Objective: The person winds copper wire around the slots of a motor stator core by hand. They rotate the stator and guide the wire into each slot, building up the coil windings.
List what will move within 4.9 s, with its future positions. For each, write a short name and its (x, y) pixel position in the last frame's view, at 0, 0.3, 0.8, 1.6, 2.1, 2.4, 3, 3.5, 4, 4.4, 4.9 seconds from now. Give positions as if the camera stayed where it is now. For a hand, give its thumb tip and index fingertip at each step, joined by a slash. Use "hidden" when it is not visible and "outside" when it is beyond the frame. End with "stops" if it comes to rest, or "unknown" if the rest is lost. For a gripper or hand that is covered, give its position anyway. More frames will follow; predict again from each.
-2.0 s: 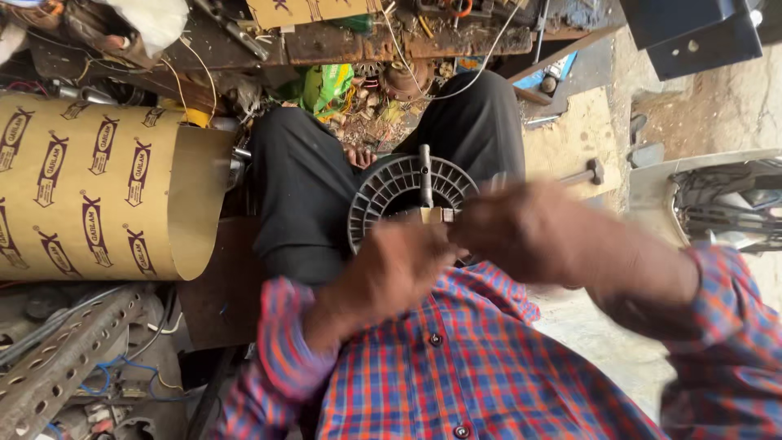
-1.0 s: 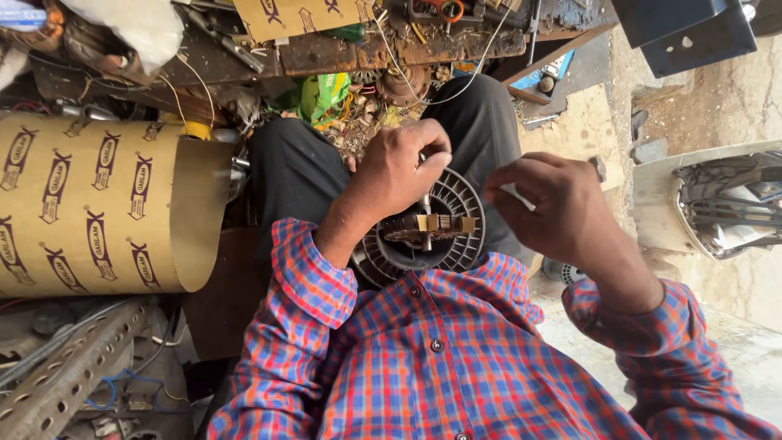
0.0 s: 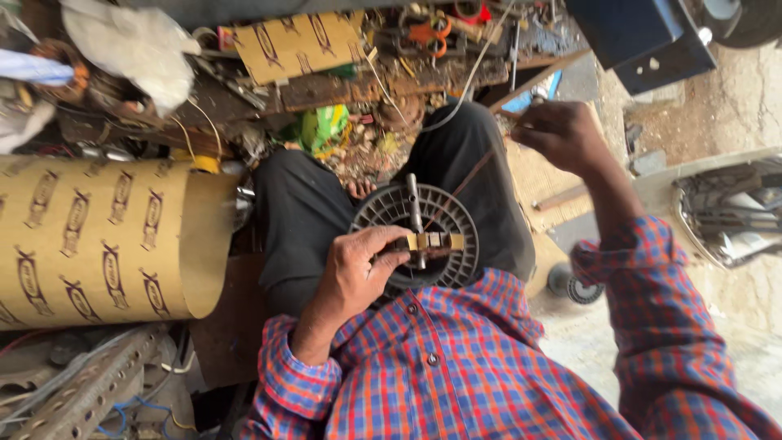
motor stator core with shaft: (420, 244) (423, 248) (427, 244) (425, 245) (423, 249) (427, 244) (425, 248) stops
thin copper wire: (474, 174) (484, 192) (471, 197) hidden hidden hidden hidden hidden hidden hidden hidden
left hand: (409, 247)/(409, 227) (406, 256)/(405, 239) (419, 259)/(416, 245) (441, 213)/(432, 204) (416, 266)/(408, 264) (451, 222)/(445, 209) (454, 213)/(446, 202) (456, 211)/(444, 201) (440, 220)/(431, 218) (425, 282)/(426, 274) (441, 277)/(437, 259)
right hand: (507, 127)/(509, 118) (603, 84)/(609, 80) (492, 200)/(470, 181) (474, 282)/(456, 276) (448, 199)/(444, 193) (490, 265)/(474, 258) (499, 269)/(489, 265) (483, 206)/(473, 200) (469, 190)/(458, 184) (446, 229)/(440, 229) (449, 296)/(431, 285)

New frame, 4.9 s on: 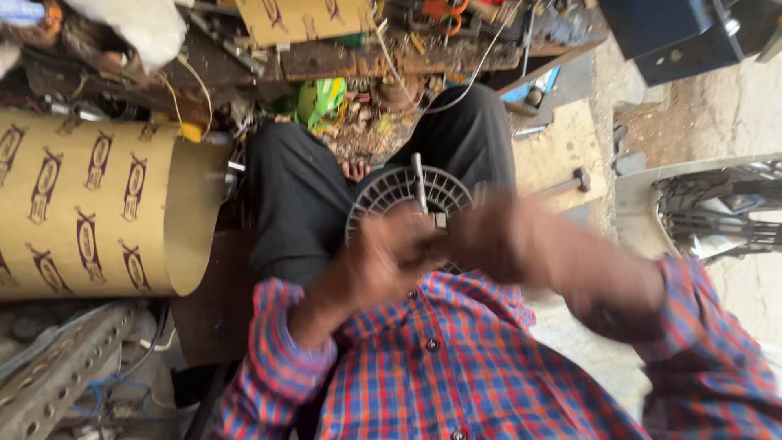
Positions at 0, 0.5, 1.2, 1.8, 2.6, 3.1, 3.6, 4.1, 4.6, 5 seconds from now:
motor stator core with shaft: (434, 222) (425, 226) (418, 225) (426, 225) (423, 224) (417, 225) (421, 226) stops
thin copper wire: hidden hidden hidden (459, 194) (482, 162) (490, 168) (450, 122) (448, 167) (445, 214) (443, 253)
left hand: (445, 252)/(441, 232) (417, 245)/(410, 242) (440, 250)/(435, 236) (414, 242)/(396, 237) (441, 186)/(427, 183) (427, 194)/(417, 188) (428, 129)/(413, 133) (443, 192)/(427, 180) (416, 242)/(409, 242) (426, 189)/(420, 183)
right hand: (453, 273)/(433, 260) (437, 175)/(436, 166) (442, 249)/(437, 237) (480, 183)/(469, 173) (502, 141)/(508, 137) (554, 131)/(562, 134) (506, 200)/(496, 158) (486, 211)/(482, 206) (437, 174)/(433, 169) (455, 297)/(460, 290)

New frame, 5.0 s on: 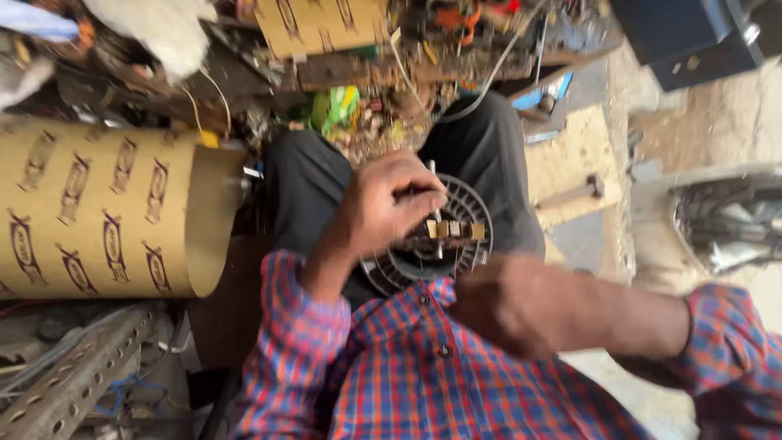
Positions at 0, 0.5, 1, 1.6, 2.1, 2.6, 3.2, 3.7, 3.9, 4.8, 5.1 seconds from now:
motor stator core with shaft: (440, 232) (439, 231) (430, 233) (433, 239) (439, 239) (426, 234) (421, 225) (433, 230) (436, 231) (439, 234) (441, 235)
thin copper wire: (457, 259) hidden hidden hidden hidden (492, 195) hidden hidden hidden hidden hidden
left hand: (441, 195)/(434, 189) (468, 196)/(457, 184) (450, 252)/(448, 242) (439, 264)/(433, 258) (435, 261)/(428, 259) (407, 238)/(407, 218) (412, 238)/(399, 191) (414, 234)/(419, 219) (419, 235)/(426, 222) (461, 206)/(446, 195) (446, 272)/(445, 265)
right hand: (469, 304)/(474, 296) (503, 204)/(486, 196) (456, 243)/(451, 236) (444, 241)/(439, 238) (439, 226)/(437, 218) (543, 158)/(549, 157) (681, 102)/(696, 79) (456, 226)/(437, 201) (453, 230)/(430, 204) (487, 236)/(478, 229) (463, 227)/(465, 220)

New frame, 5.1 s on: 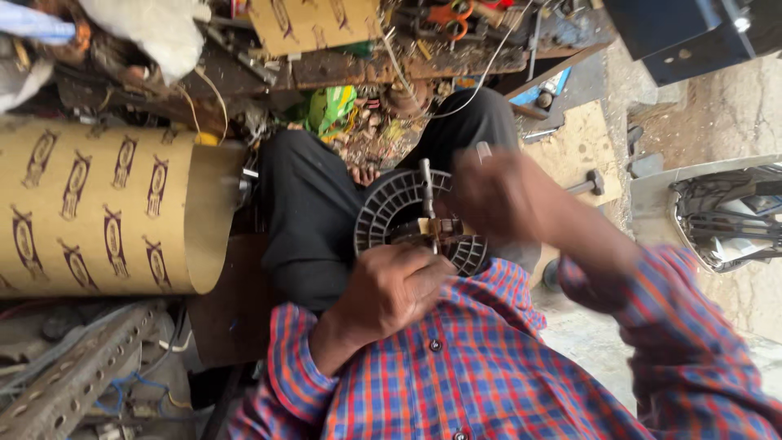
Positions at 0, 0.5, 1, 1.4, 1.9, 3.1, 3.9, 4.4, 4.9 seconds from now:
thin copper wire: hidden hidden hidden hidden hidden hidden hidden (474, 183) (467, 151)
left hand: (439, 266)/(438, 259) (447, 204)/(443, 200) (462, 194)/(454, 180) (432, 203)/(422, 202) (426, 246)/(419, 246) (475, 199)/(448, 185) (462, 272)/(463, 260) (441, 223)/(430, 219) (442, 210)/(431, 204)
right hand: (456, 221)/(459, 214) (455, 300)/(462, 292) (500, 252)/(471, 240) (476, 160)/(465, 153) (449, 178)/(445, 174) (544, 147)/(556, 142) (480, 219)/(486, 207) (489, 160)/(500, 151) (622, 161)/(650, 157)

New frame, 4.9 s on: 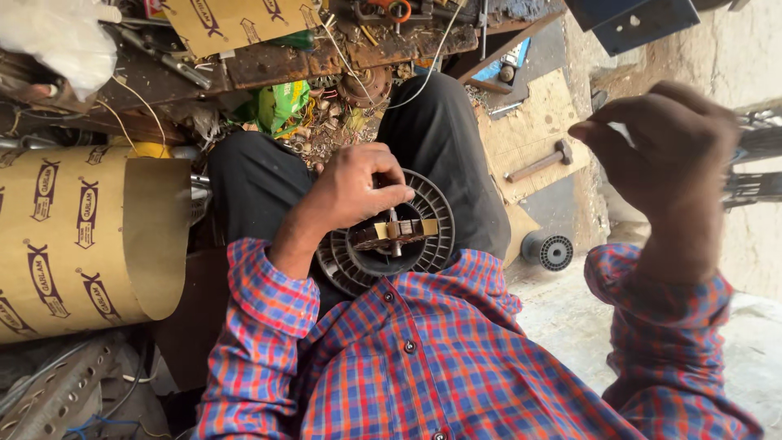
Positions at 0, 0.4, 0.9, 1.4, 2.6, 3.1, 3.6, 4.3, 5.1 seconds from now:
thin copper wire: (422, 133) (410, 103) hidden hidden hidden (435, 160) hidden hidden (410, 246)
left hand: (403, 197)/(392, 192) (389, 121)/(379, 126) (417, 182)/(399, 173) (402, 262)/(396, 257) (414, 266)/(414, 248) (404, 192)/(389, 192) (418, 184)/(408, 183) (412, 273)/(409, 262) (423, 275)/(413, 274)
right hand: (577, 128)/(603, 122) (413, 206)/(384, 199) (438, 173)/(436, 170) (405, 212)/(404, 204) (418, 257)/(410, 248) (449, 134)/(448, 128) (501, 153)/(506, 152) (421, 223)/(427, 209) (445, 247)/(437, 242)

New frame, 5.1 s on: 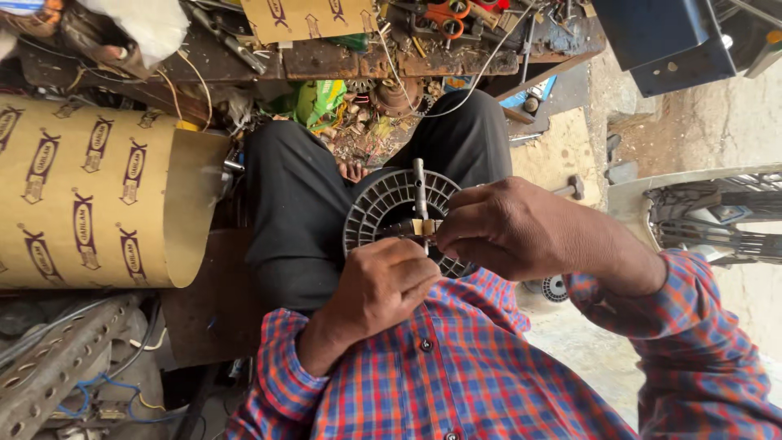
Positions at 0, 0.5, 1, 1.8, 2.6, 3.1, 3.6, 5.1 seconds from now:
thin copper wire: (434, 249) hidden hidden hidden (485, 184) hidden hidden hidden
left hand: (441, 280)/(432, 277) (433, 176)/(416, 173) (430, 274)/(431, 261) (437, 258)/(438, 248) (404, 238)/(400, 217) (399, 239)/(397, 219) (422, 236)/(421, 216) (441, 270)/(442, 257)
right hand: (468, 254)/(462, 248) (507, 185)/(500, 180) (438, 229)/(432, 218) (455, 255)/(450, 241) (555, 134)/(564, 132) (588, 121)/(612, 74) (449, 211)/(432, 205) (453, 253)/(441, 243)

